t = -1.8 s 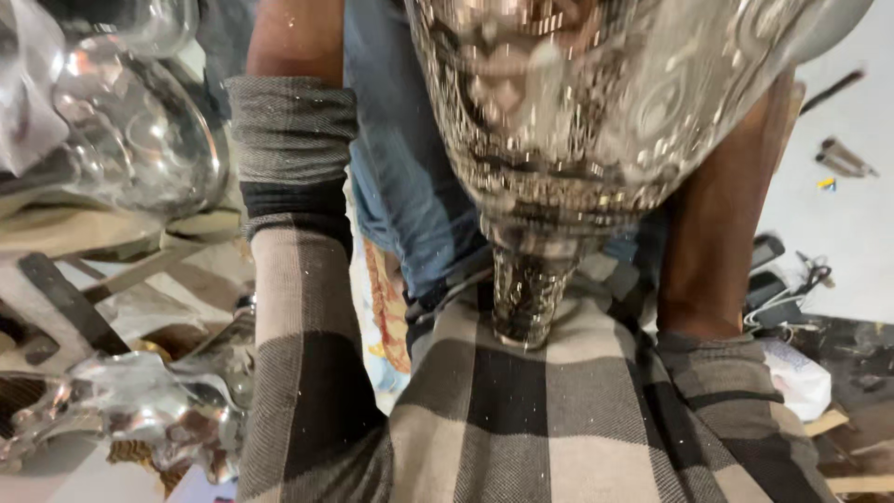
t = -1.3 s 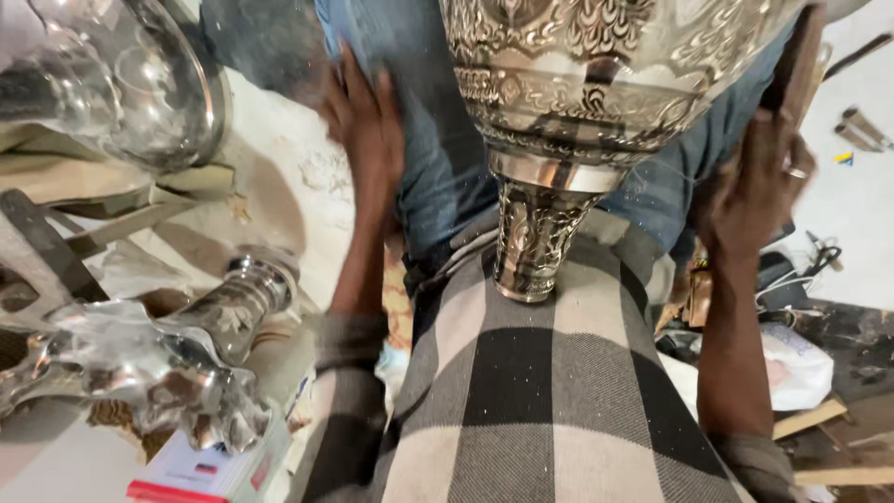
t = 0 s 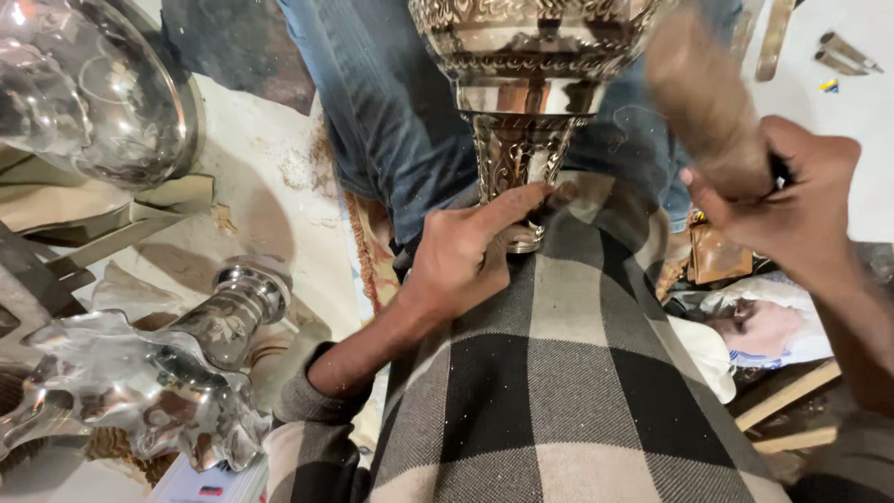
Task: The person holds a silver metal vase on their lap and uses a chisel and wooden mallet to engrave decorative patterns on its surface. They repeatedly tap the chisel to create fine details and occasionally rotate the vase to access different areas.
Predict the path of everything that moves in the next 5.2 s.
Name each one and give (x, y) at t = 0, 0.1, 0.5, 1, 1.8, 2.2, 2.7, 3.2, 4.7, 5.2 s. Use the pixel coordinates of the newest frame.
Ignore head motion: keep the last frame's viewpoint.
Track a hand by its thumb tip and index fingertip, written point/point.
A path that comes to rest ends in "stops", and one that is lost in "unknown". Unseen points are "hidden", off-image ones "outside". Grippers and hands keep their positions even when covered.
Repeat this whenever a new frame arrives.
wooden mallet stick: (710, 112) (674, 134) (712, 152) (760, 173) (696, 204) (699, 195) (875, 154) (726, 169) (845, 163) (840, 171)
small metal chisel: (553, 200) (550, 193) (561, 210) (567, 215) (574, 217) (572, 217) (580, 214) (585, 214) (619, 226) (598, 222)
left hand: (499, 232)/(539, 184) (498, 227)/(537, 183) (504, 237)/(551, 194) (508, 244)/(555, 202) (512, 242)/(562, 200) (517, 240)/(563, 197) (526, 239)/(567, 197) (529, 234)/(575, 205) (552, 239)/(610, 202) (543, 232)/(594, 198)
right hand: (702, 185)/(731, 174) (699, 197)/(724, 176) (717, 227)/(734, 191) (761, 254)/(748, 225) (766, 249)/(769, 211) (756, 227)/(779, 203) (774, 232)/(794, 203) (831, 244)/(839, 202) outside outside

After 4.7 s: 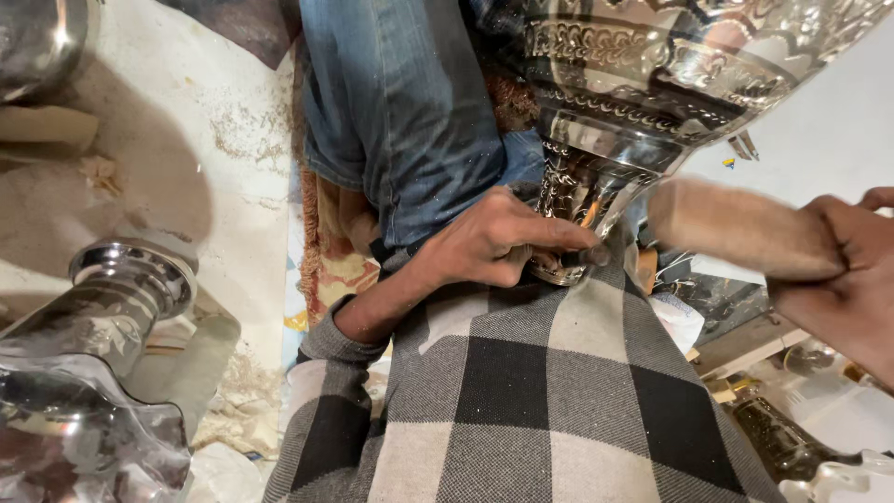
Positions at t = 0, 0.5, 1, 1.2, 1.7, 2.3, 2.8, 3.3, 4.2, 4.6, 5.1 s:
wooden mallet stick: (747, 231) (750, 238) (849, 248) (819, 218) (764, 188) (605, 207) (617, 228) (618, 243) (608, 252) (618, 262) (737, 244)
small metal chisel: (592, 254) (580, 249) (568, 237) (572, 236) (596, 232) (552, 240) (543, 241) (542, 245) (547, 253) (552, 257) (559, 252)
left hand: (522, 254)/(592, 233) (520, 247)/(584, 228) (528, 241)/(581, 219) (520, 244)/(579, 226) (555, 250)/(591, 209) (486, 259)/(543, 219) (488, 256)/(535, 223) (483, 260)/(542, 223) (481, 265)/(547, 230) (481, 267)/(551, 233) (486, 262)/(552, 230)
right hand: (787, 293)/(793, 262) (778, 295)/(778, 256) (770, 285)/(791, 272) (815, 296)/(826, 259) (657, 225)/(669, 230) (622, 244)/(634, 235) (655, 281)/(657, 256) (661, 288)/(664, 254) (648, 299)/(655, 252) (650, 307)/(654, 267) (658, 269)/(673, 253)

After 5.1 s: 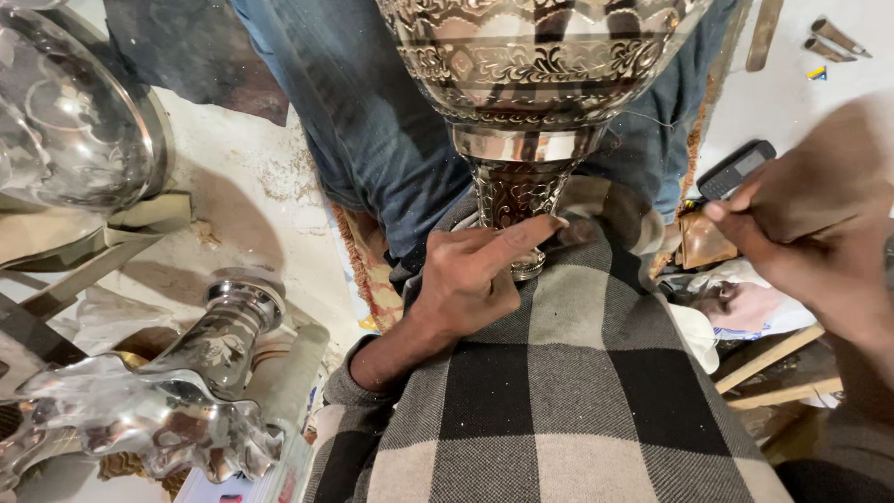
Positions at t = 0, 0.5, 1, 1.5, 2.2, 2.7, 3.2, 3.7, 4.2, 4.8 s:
wooden mallet stick: (824, 179) (669, 192) (818, 139) (635, 187) (690, 203) (770, 207) (889, 177) (727, 175) (711, 187) (777, 174)
small metal chisel: (570, 233) (544, 225) (541, 229) (537, 237) (555, 233) (577, 233) (589, 227) (564, 221) (553, 229) (579, 224)
left hand: (501, 254)/(550, 214) (495, 250)/(531, 210) (489, 254)/(527, 211) (497, 259)/(540, 221) (508, 257)/(553, 212) (510, 262)/(559, 217) (516, 256)/(567, 209) (511, 255)/(548, 209) (515, 247)/(553, 208) (522, 247)/(560, 210)
right hand: (717, 227)/(734, 205) (713, 230)/(726, 199) (694, 211)/(720, 186) (704, 232)/(703, 189) (774, 258)/(765, 218) (776, 264)/(766, 223) (800, 215)/(823, 220) (792, 240)/(800, 197) (771, 189)/(796, 180) (856, 231)/(841, 186)

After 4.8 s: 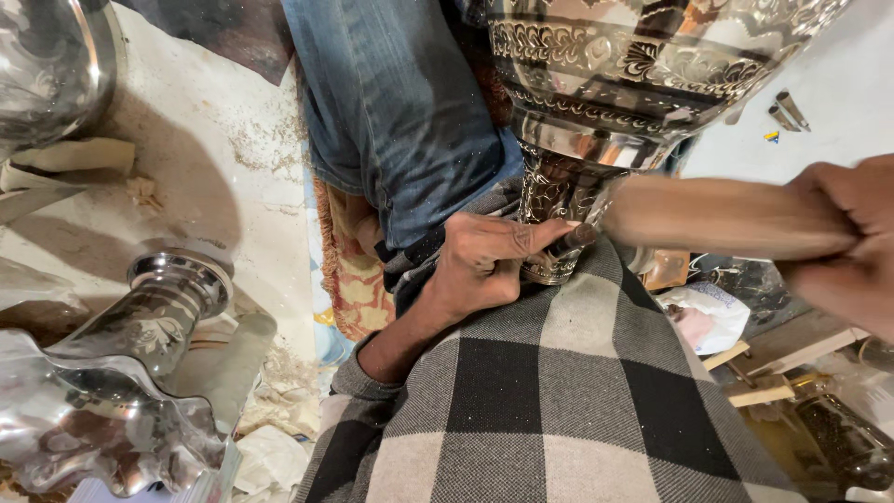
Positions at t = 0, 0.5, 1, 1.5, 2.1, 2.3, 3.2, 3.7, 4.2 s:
wooden mallet stick: (729, 218) (722, 220) (726, 241) (823, 216) (715, 213) (699, 199) (778, 211) (767, 232) (749, 235)
small metal chisel: (576, 238) (583, 241) (586, 245) (612, 242) (578, 220) (572, 228) (599, 229) (589, 234) (582, 239)
left hand: (512, 253)/(564, 221) (514, 258)/(571, 222) (518, 260)/(580, 225) (529, 268)/(592, 223) (531, 237)/(569, 214) (535, 229)/(568, 211) (545, 234)/(583, 217) (532, 242)/(584, 218) (531, 249)/(584, 222)
right hand: (785, 274)/(778, 235) (796, 270)/(786, 232) (802, 291)/(796, 248) (778, 252)/(794, 231) (779, 271)/(782, 238) (752, 271)/(748, 224) (856, 279)/(840, 238) (888, 285)/(863, 246) (858, 297)/(847, 252)

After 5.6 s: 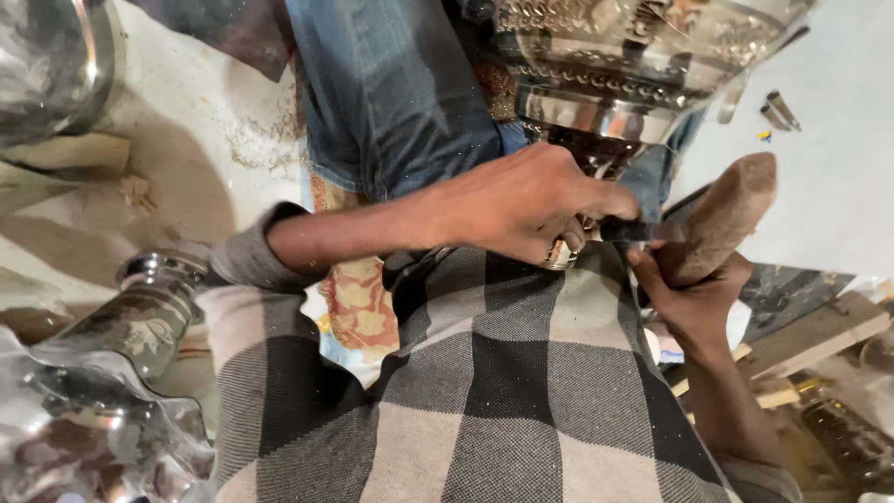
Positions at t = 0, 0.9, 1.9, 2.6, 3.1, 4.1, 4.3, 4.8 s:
wooden mallet stick: (718, 224) (653, 353) (667, 343) (814, 420) (765, 297) (718, 194) (697, 177) (730, 218)
small metal chisel: (636, 232) (591, 302) (596, 294) (617, 282) (622, 248) (558, 197) (580, 203) (636, 220)
left hand: (563, 238)/(633, 214) (574, 252)/(609, 293) (574, 248)/(600, 279) (570, 222)/(615, 261) (553, 231)/(628, 236) (531, 199)/(580, 192) (531, 191)/(565, 187) (571, 216)/(639, 205)
right hand: (640, 254)/(656, 253) (669, 317)/(688, 310) (675, 317)/(687, 325) (742, 305)/(766, 309) (781, 342)/(814, 308) (823, 272)/(812, 218) (804, 255)/(807, 205) (654, 211)/(688, 188)

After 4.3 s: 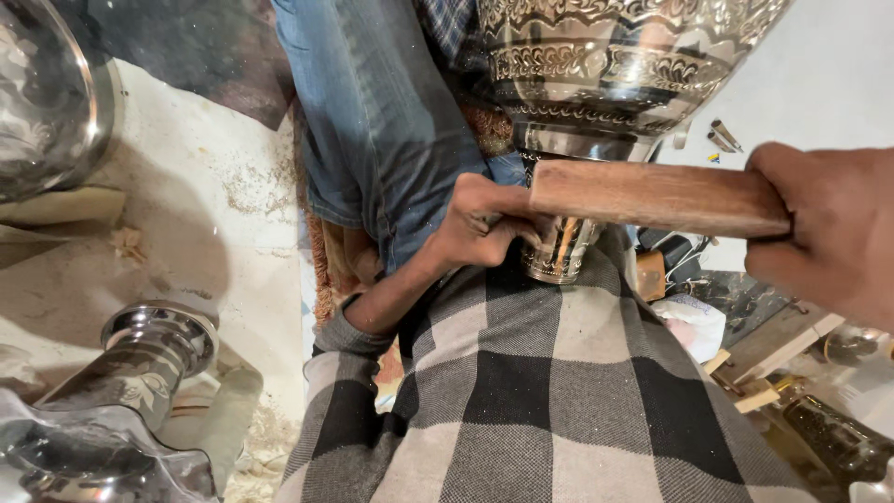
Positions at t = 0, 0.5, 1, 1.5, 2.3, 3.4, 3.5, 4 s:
wooden mallet stick: (662, 198) (696, 233) (618, 267) (600, 290) (611, 309) (600, 283) (691, 296) (624, 252)
small metal chisel: (565, 228) (616, 240) (576, 278) (561, 285) (554, 286) (571, 268) (569, 266) (568, 237)
left hand: (518, 220)/(550, 214) (556, 241)/(616, 226) (542, 251)/(582, 266) (521, 250)/(549, 273) (515, 250)/(532, 261) (511, 242)/(585, 263) (505, 245)/(578, 256) (504, 239)/(555, 227)
right hand: (764, 261)/(759, 217) (629, 231)/(657, 209) (587, 241)/(605, 251) (597, 240)/(611, 252) (612, 240)/(624, 257) (590, 267)/(599, 253) (598, 274)/(605, 256) (619, 262)/(633, 254)

